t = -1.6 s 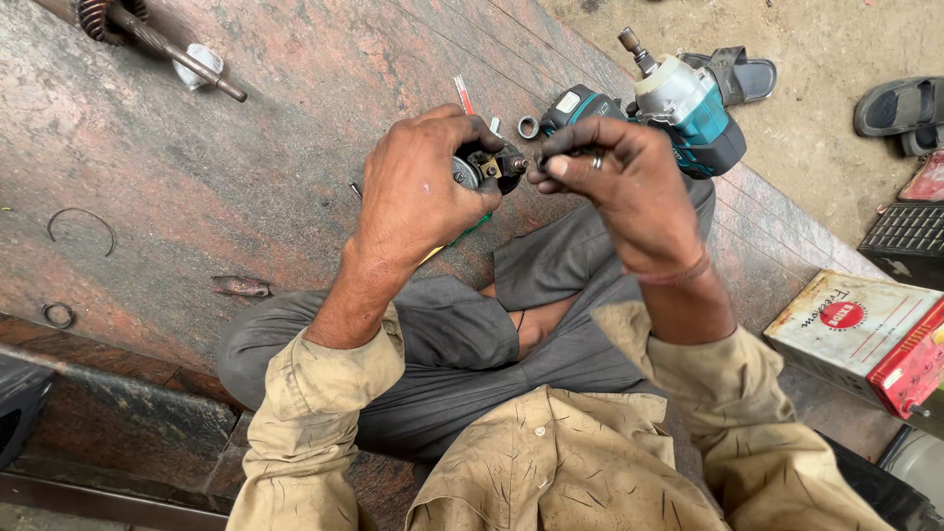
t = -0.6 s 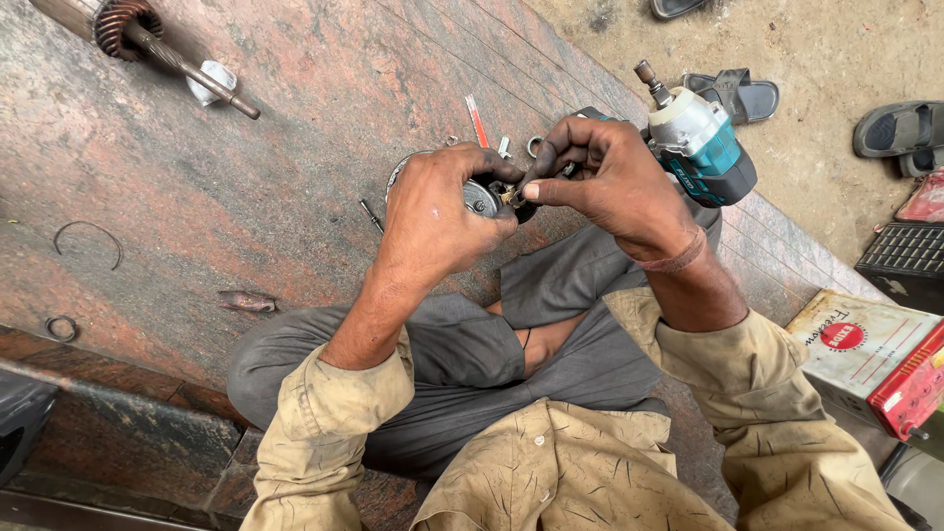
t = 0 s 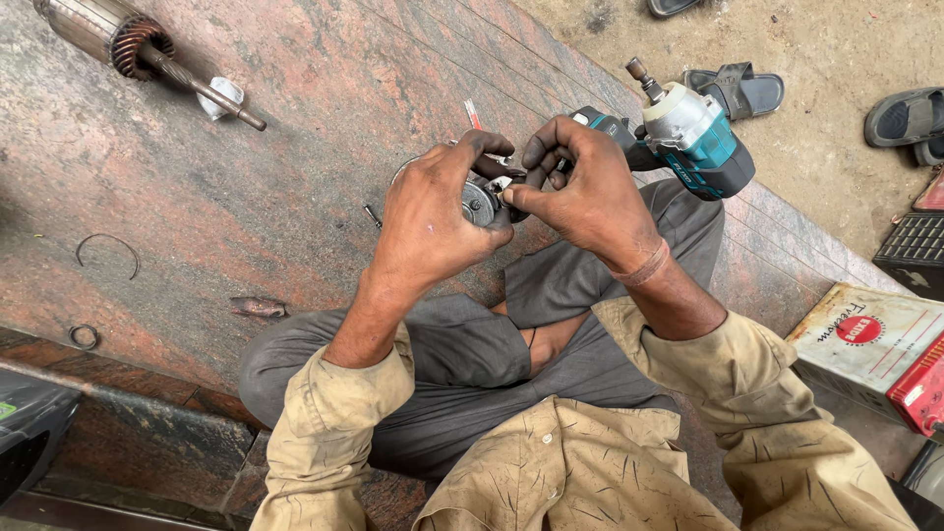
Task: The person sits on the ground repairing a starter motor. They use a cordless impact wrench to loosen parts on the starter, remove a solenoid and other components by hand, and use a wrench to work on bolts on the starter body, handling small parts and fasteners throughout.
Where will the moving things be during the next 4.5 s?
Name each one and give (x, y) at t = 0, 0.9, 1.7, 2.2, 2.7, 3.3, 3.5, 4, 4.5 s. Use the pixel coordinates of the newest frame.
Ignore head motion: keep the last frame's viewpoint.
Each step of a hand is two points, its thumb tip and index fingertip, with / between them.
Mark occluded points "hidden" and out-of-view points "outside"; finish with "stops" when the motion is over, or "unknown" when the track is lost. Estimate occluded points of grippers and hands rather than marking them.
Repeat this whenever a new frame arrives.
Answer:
small metal nut: hidden (568, 171) (500, 202) stops
left hand: (505, 226)/(505, 153) (498, 221)/(494, 176) (502, 224)/(499, 163) (504, 227)/(481, 99) stops
right hand: (511, 196)/(530, 168) (577, 178)/(563, 157) (518, 217)/(508, 193) (516, 218)/(506, 189) (518, 213)/(506, 188) (519, 206)/(517, 184) (523, 207)/(517, 190) (528, 213)/(516, 198) (521, 214)/(506, 190)

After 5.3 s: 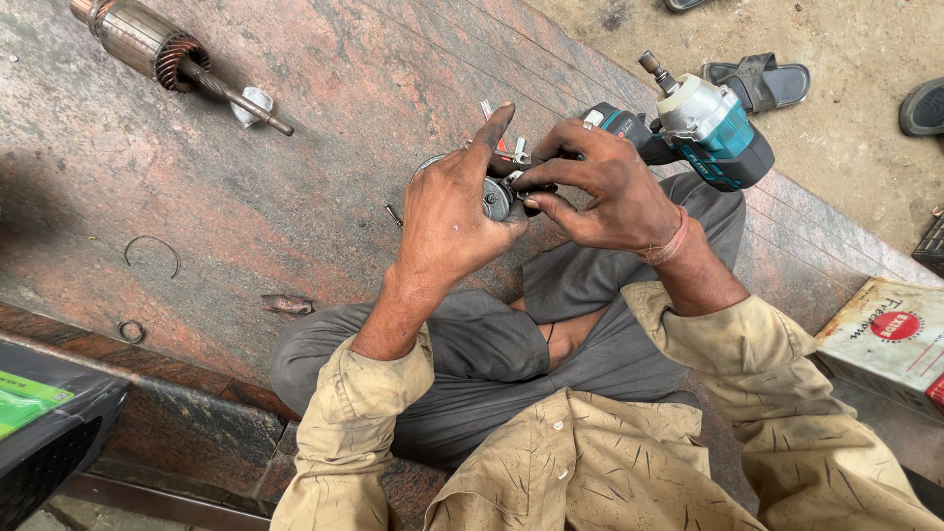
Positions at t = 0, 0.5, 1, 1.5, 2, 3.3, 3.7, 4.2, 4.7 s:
left hand: (523, 222)/(505, 102) (525, 225)/(506, 104) (520, 213)/(509, 164) (521, 219)/(510, 165) stops

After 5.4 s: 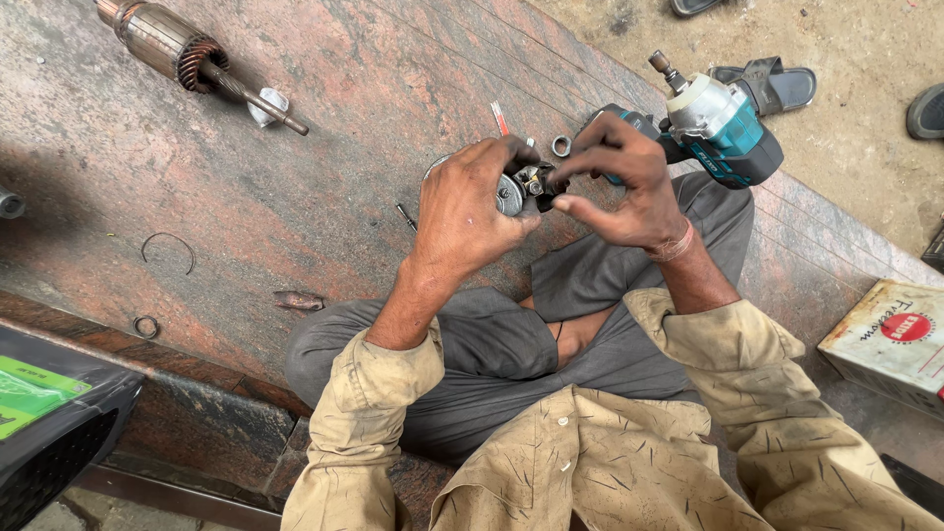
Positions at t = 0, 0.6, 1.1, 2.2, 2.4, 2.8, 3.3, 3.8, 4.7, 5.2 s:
silver combination wrench: hidden hidden hidden (561, 175) (567, 185) (545, 251) (598, 188) (597, 155) (586, 213) (593, 174)
left hand: (534, 211)/(529, 159) (529, 199)/(528, 169) (526, 202)/(530, 171) (524, 234)/(527, 161) (524, 232)/(528, 162) (525, 227)/(523, 161) (526, 238)/(528, 135) (520, 240)/(521, 167) stops
right hand: (566, 203)/(563, 174) (516, 209)/(527, 206) (532, 212)/(542, 207) (566, 192)/(540, 180) (565, 206)/(550, 180) (542, 241)/(542, 213) (599, 195)/(583, 196) (595, 159)/(619, 140) (587, 208)/(588, 226) (595, 178)/(623, 188)

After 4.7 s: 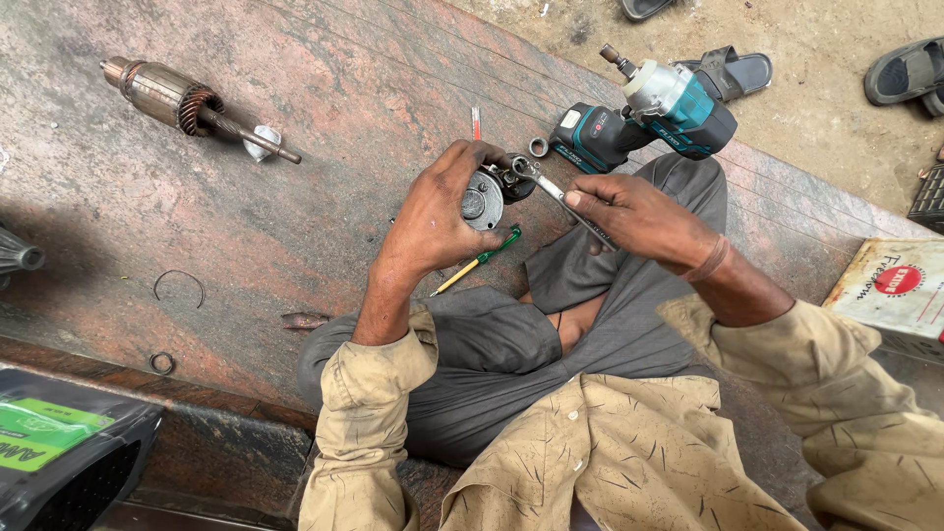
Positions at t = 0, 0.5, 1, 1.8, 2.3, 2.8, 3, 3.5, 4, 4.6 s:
silver combination wrench: (568, 205) (570, 169) (527, 234) (562, 157) (524, 237) (564, 166) (560, 143) (486, 238) (562, 180) (501, 242)
right hand: (568, 199)/(572, 218) (572, 171)/(600, 178) (527, 240)/(518, 238) (559, 163)/(580, 156) (527, 243)/(513, 233) (558, 177)/(592, 161) (548, 154)/(582, 129) (485, 236)/(483, 231) (556, 182)/(565, 174) (500, 233)/(490, 236)

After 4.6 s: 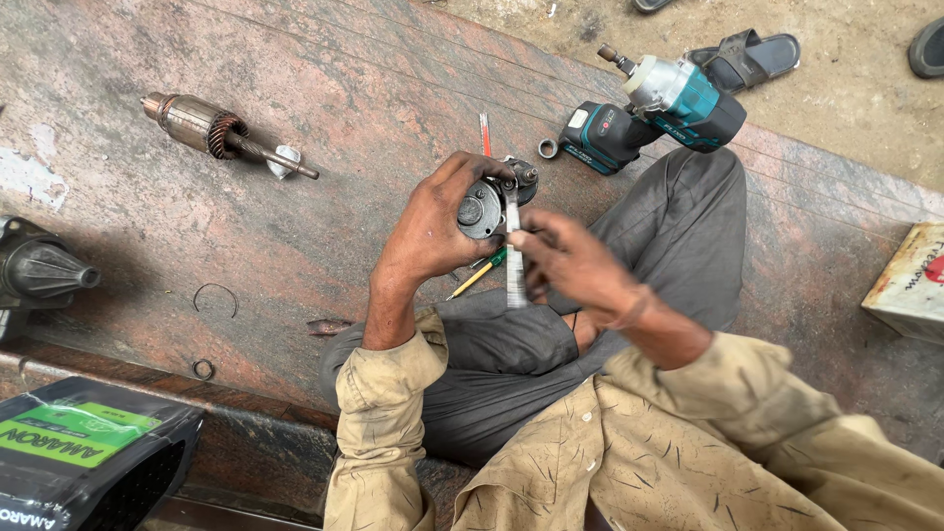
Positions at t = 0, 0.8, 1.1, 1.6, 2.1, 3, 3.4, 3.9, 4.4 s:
starter motor with solenoid: (482, 205) (487, 205) (487, 205) (481, 210) (464, 229) (463, 232) (468, 227) (468, 221) (471, 216)
small metal nut: hidden (512, 185) (512, 185) (507, 188) (491, 208) (492, 211) (493, 211) (498, 197) (500, 195)
silver combination wrench: (513, 245) (573, 168) (562, 218) (555, 232) (549, 245) (549, 193) (545, 235) (533, 235) (557, 185)
left hand: (502, 239)/(507, 173) (517, 241)/(503, 173) (514, 237)/(503, 172) (501, 240)/(495, 184) (479, 270)/(475, 183) (479, 275)/(481, 198) (481, 267)/(491, 193) (490, 258)/(484, 165) (492, 253)/(490, 184)
right hand: (511, 236)/(503, 240) (567, 173)/(590, 157) (555, 220)/(567, 225) (553, 225)/(544, 235) (550, 240)/(541, 236) (551, 189)/(557, 181) (542, 237)/(549, 224) (533, 241)/(525, 225) (557, 190)/(570, 174)

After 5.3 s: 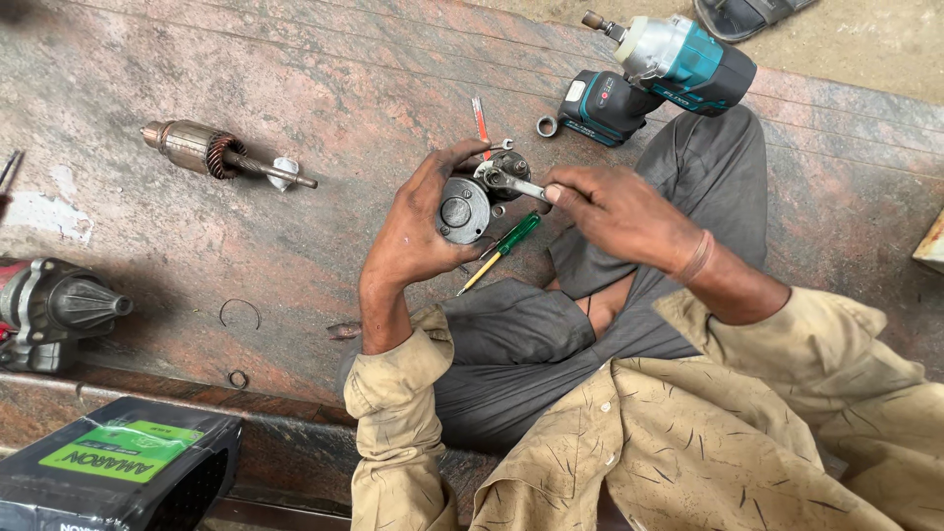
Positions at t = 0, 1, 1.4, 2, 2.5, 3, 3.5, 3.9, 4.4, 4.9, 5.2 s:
silver combination wrench: (552, 196) (525, 219) (558, 166) (554, 201) (542, 190) (549, 139) (484, 229) (558, 181) (555, 178) (530, 221) (554, 155)
right hand: (549, 198)/(547, 191) (526, 221)/(521, 227) (561, 166)/(567, 172) (542, 198)/(565, 196) (539, 195)/(530, 194) (546, 140)/(560, 124) (482, 220)/(485, 232) (551, 181)/(552, 178) (546, 178)/(572, 176) (516, 209)/(524, 205) (544, 160)/(577, 143)

